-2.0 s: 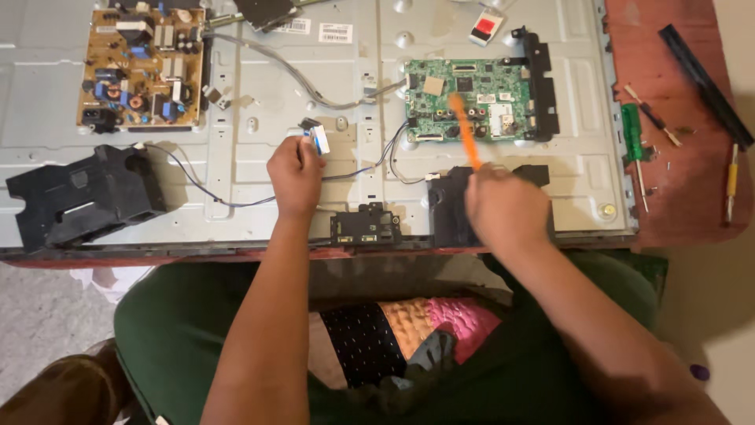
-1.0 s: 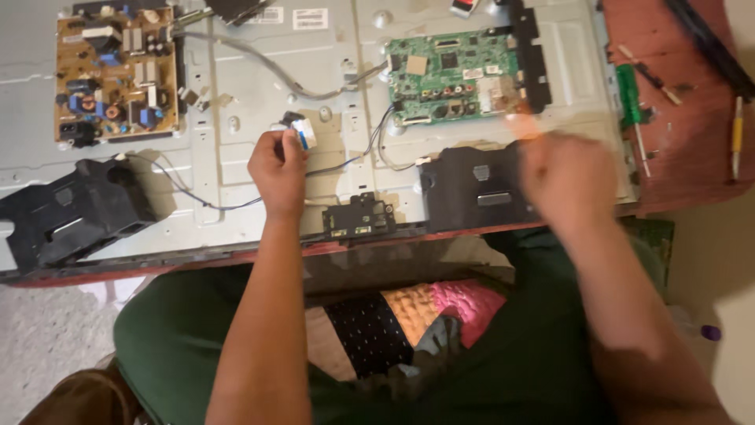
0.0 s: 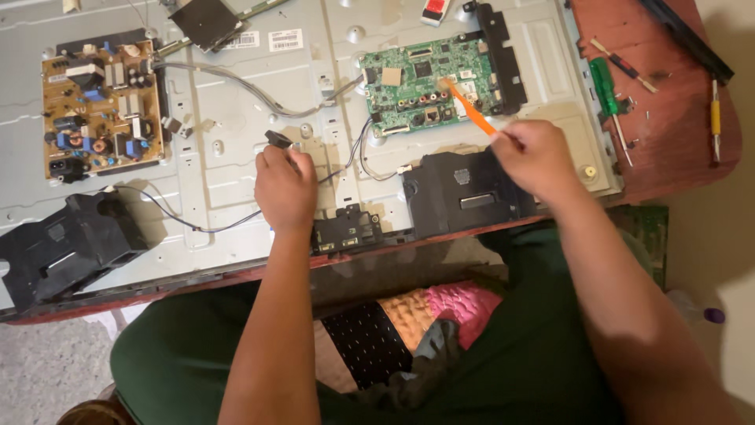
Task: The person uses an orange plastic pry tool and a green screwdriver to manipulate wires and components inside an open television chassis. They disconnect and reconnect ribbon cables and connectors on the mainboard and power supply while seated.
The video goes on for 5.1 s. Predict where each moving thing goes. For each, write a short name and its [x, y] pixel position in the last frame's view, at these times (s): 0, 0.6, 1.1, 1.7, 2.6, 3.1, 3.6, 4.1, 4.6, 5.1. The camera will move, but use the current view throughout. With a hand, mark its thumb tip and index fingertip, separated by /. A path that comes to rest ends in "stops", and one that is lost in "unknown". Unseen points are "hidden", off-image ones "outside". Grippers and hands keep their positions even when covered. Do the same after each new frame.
orange toothbrush: [484, 124] [442, 139] [486, 130] [461, 143] [513, 113] [486, 126] [525, 81] [494, 79] [492, 80] [593, 29]
right hand: [495, 138]/[504, 147] [456, 159]/[461, 157] [492, 145]/[505, 150] [474, 159]/[492, 156] [548, 123]/[533, 110] [527, 145]/[527, 135] [471, 109]/[474, 98] [448, 113]/[452, 109] [444, 107]/[454, 108] [577, 73]/[577, 64]

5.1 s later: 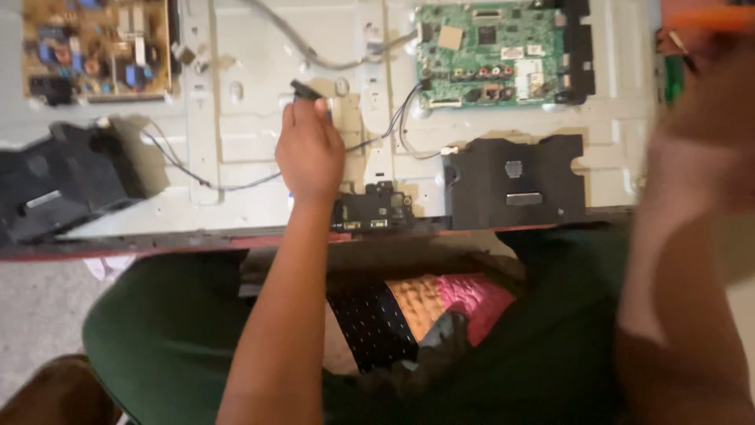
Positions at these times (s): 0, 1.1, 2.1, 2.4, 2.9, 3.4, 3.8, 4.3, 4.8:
orange toothbrush: [714, 19] [559, 130] [558, 96] [535, 102] [545, 103] [576, 90] [568, 96] [555, 99] [579, 99]
white ribbon cable with blue tabs: [323, 111] [330, 113] [328, 110] [333, 115] [337, 117] [333, 112] [336, 119] stops
left hand: [324, 106]/[321, 120] [329, 107]/[324, 121] [328, 107]/[323, 117] [329, 108]/[325, 118] [326, 111]/[324, 121] [328, 116]/[326, 116] [338, 124]/[329, 126] [338, 131]/[327, 127] [333, 127]/[325, 127]
right hand: [677, 70]/[677, 59] [598, 171]/[575, 128] [618, 118]/[588, 103] [592, 129]/[559, 109] [597, 126]/[562, 107] [622, 130]/[590, 112] [623, 129]/[599, 107] [581, 129]/[577, 106] [617, 124]/[605, 104]

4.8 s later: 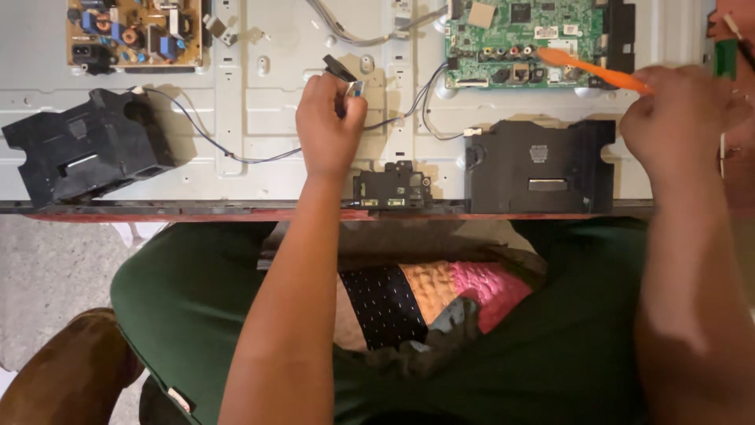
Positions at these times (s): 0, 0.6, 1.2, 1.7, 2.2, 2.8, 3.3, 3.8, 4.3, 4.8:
orange toothbrush: [616, 78] [609, 88] [619, 83] [614, 84] [623, 83] [623, 78] [628, 76] [572, 57] [631, 54] [574, 58]
left hand: [352, 99]/[344, 99] [343, 102]/[337, 103] [350, 98]/[345, 86] [359, 106]/[351, 96] [351, 99]/[352, 93] [352, 98]/[348, 90] [354, 97]/[353, 94] [357, 95]/[357, 84] [345, 97]/[346, 90] [334, 96]/[342, 79]
right hand: [656, 107]/[644, 85] [625, 119]/[628, 93] [628, 117]/[632, 88] [624, 114]/[630, 88] [633, 110]/[637, 84] [633, 106]/[639, 87] [657, 102]/[650, 83] [619, 93]/[600, 73] [669, 81]/[651, 59] [617, 86]/[595, 73]

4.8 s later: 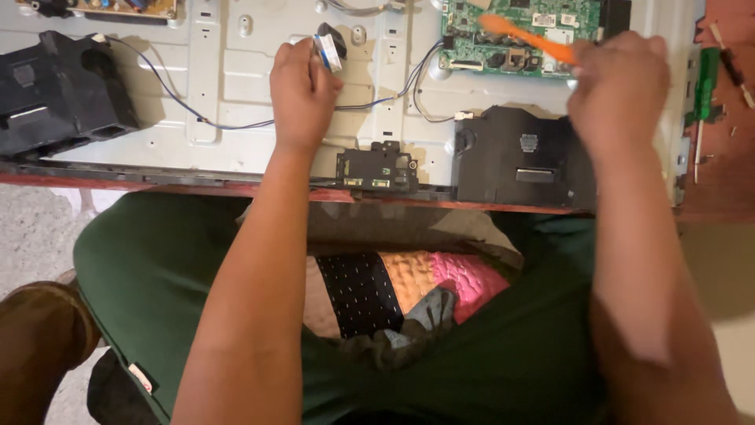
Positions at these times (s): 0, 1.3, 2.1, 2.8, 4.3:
orange toothbrush: [557, 50] [488, 113] [655, 88] [603, 107] [479, 190]
white ribbon cable with blue tabs: [328, 53] [343, 52] [343, 47] [346, 53] [326, 89]
left hand: [314, 65]/[324, 48] [332, 63]/[328, 63] [335, 60]/[330, 61] [333, 64]/[333, 56] [332, 104]/[327, 72]
right hand: [595, 81]/[576, 66] [523, 143]/[515, 135] [655, 135]/[650, 117] [603, 142]/[596, 138] [468, 225]/[460, 232]

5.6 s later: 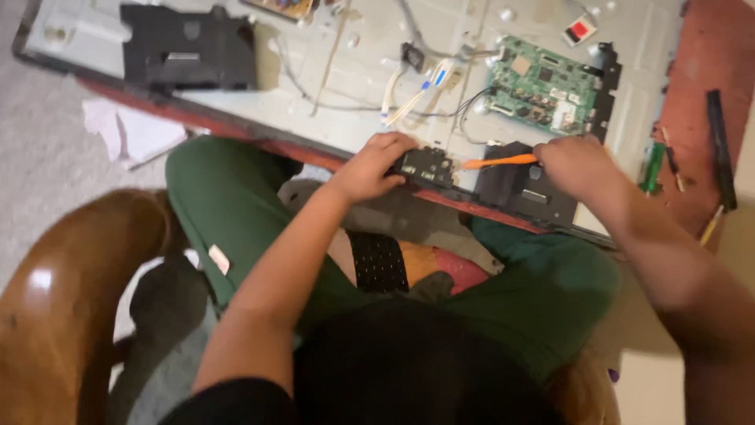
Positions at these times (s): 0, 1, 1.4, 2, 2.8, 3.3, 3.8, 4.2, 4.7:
orange toothbrush: [510, 161] [456, 194] [456, 195] [459, 201] [458, 206] [464, 199] stops
left hand: [406, 178]/[420, 138] [399, 170]/[395, 163] [400, 175]/[398, 168] [392, 176]/[403, 158] [411, 179]/[411, 175] [403, 174]/[395, 173] [399, 172]/[399, 179] [397, 174]/[393, 187] [390, 170]/[387, 179]
right hand: [560, 159]/[558, 159] [454, 228]/[449, 217] [457, 227]/[456, 215] [462, 231]/[461, 216] stops

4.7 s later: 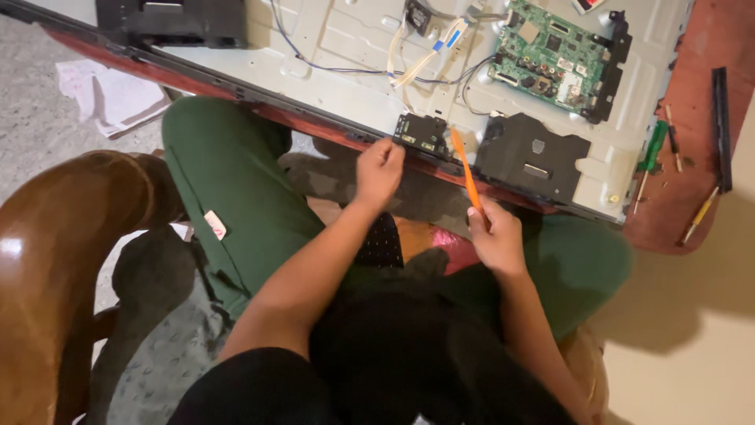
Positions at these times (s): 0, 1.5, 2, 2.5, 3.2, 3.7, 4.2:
orange toothbrush: [468, 178] [454, 159] [467, 166] [453, 158] stops
left hand: [397, 145]/[394, 155] [406, 143]/[406, 103] [409, 156]/[401, 98] [406, 145]/[385, 100] [407, 133]/[380, 128] [398, 141]/[381, 145] [399, 143]/[399, 147]
right hand: [472, 211]/[471, 193] [467, 188]/[466, 177] [481, 193]/[474, 182] [464, 186]/[467, 183] [465, 185]/[468, 184] [464, 185]/[466, 187] [465, 188]/[465, 179]

